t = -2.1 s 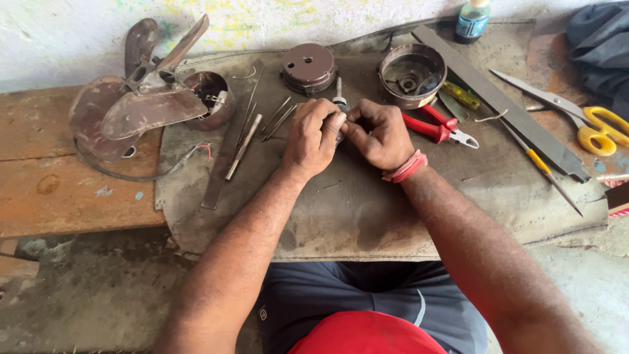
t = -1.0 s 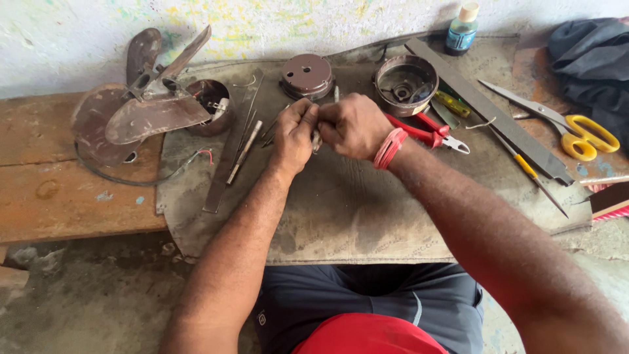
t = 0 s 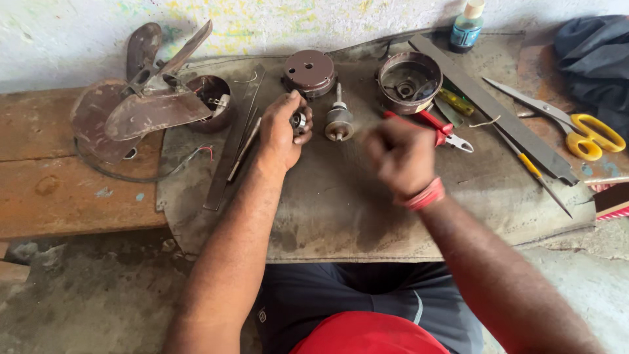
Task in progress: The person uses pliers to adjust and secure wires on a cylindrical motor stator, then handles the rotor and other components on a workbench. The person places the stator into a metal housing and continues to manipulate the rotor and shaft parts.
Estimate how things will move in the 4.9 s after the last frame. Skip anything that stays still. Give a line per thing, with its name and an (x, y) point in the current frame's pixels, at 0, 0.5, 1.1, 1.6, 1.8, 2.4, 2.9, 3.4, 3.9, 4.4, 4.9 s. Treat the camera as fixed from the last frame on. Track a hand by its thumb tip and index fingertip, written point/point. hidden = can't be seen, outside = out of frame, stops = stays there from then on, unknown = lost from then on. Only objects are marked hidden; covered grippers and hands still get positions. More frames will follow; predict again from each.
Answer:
small steel ball bearing: (298, 120) (320, 118) (327, 115) (340, 87) (356, 81) (358, 79) (376, 68) (379, 67) (349, 114) stops
motor rotor with shaft: (339, 122) (339, 122) (339, 122) (339, 122) (339, 122) (340, 112) (345, 117) (308, 90) (313, 103) (323, 101) (322, 105)
small clear plastic wrapper: (360, 131) (412, 118) stops
small clear plastic wrapper: hidden (309, 104) (314, 101) (304, 106) (281, 100) (279, 110) stops
left hand: (294, 96)/(299, 105) (316, 120)/(318, 83) (317, 108)/(324, 93) (294, 89)/(297, 87) (275, 93)/(275, 78) (358, 124)/(326, 110) (364, 119)/(333, 111) (296, 68)/(316, 71) (312, 79)/(315, 81) (338, 98)/(330, 83) (332, 89)/(330, 92)
right hand: (366, 138)/(368, 143) (350, 147)/(358, 113) (338, 126)/(325, 101) (342, 84)/(343, 79) (357, 80)/(361, 75) (349, 87)/(369, 81) (370, 72)/(385, 64) (375, 75)/(378, 61) (349, 126)/(342, 111) (349, 122)/(345, 101) (343, 122)/(341, 96)

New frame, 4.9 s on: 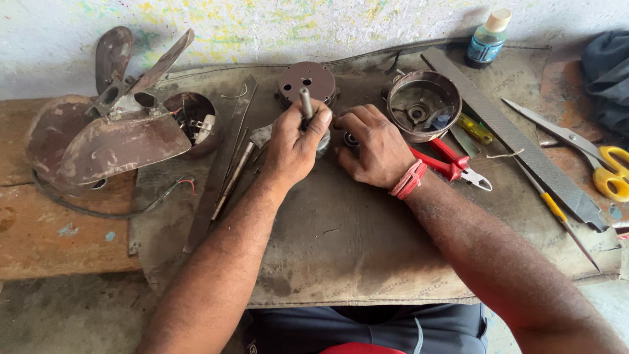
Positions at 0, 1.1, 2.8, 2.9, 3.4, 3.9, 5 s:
motor rotor with shaft: (316, 136) (333, 142) (338, 144) (335, 143) (341, 142) (346, 143) (346, 150)
tubular metal socket wrench: hidden hidden hidden hidden (266, 147) (302, 109) (318, 112)
left hand: (330, 116)/(327, 117) (65, 190)/(44, 174) unknown
right hand: (342, 152)/(340, 123) (321, 164)/(330, 120) (323, 166)/(332, 125) (325, 165)/(331, 124) (328, 164)/(336, 123) (330, 163)/(341, 120) (326, 169)/(343, 86)

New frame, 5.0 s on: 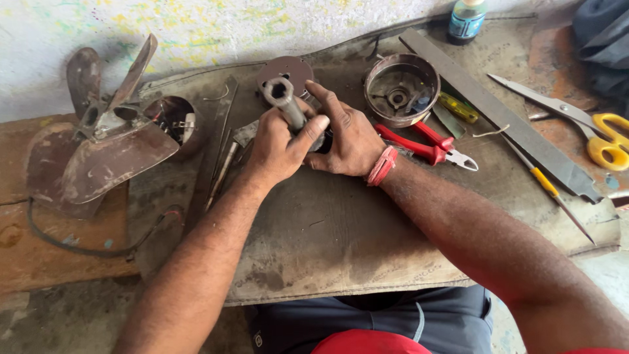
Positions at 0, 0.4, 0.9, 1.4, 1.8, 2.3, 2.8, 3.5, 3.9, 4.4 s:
motor rotor with shaft: (318, 141) (306, 133) (311, 139) (317, 145) (316, 145) (317, 147) (317, 145) (315, 143) (314, 144) hidden
tubular metal socket wrench: (289, 106) (274, 100) (306, 104) (301, 102) (301, 100) (303, 101) (301, 99) (303, 93) (307, 94) (311, 94)
open round motor housing: (401, 88) (401, 88) (401, 88) (401, 88) (398, 90) (522, 81) (516, 86) stops
thick dark metal bar: hidden hidden hidden hidden hidden (382, 99) (375, 84) (257, 10) outside outside
left hand: (322, 120)/(312, 122) (310, 114)/(312, 117) (328, 114)/(321, 120) (325, 114)/(317, 120) (325, 114)/(317, 120) (325, 115)/(316, 118) (323, 115)/(317, 119) (322, 112)/(313, 123) (324, 113)/(317, 121) (326, 115)/(317, 122)
right hand: (305, 160)/(311, 77) (303, 149)/(320, 78) (253, 260)/(251, 225) (412, 119)/(427, 98) (417, 120)/(424, 99) (522, 83)/(547, 76) (382, 99)/(402, 86) (320, 48)/outside (322, 26)/outside (330, 42)/outside

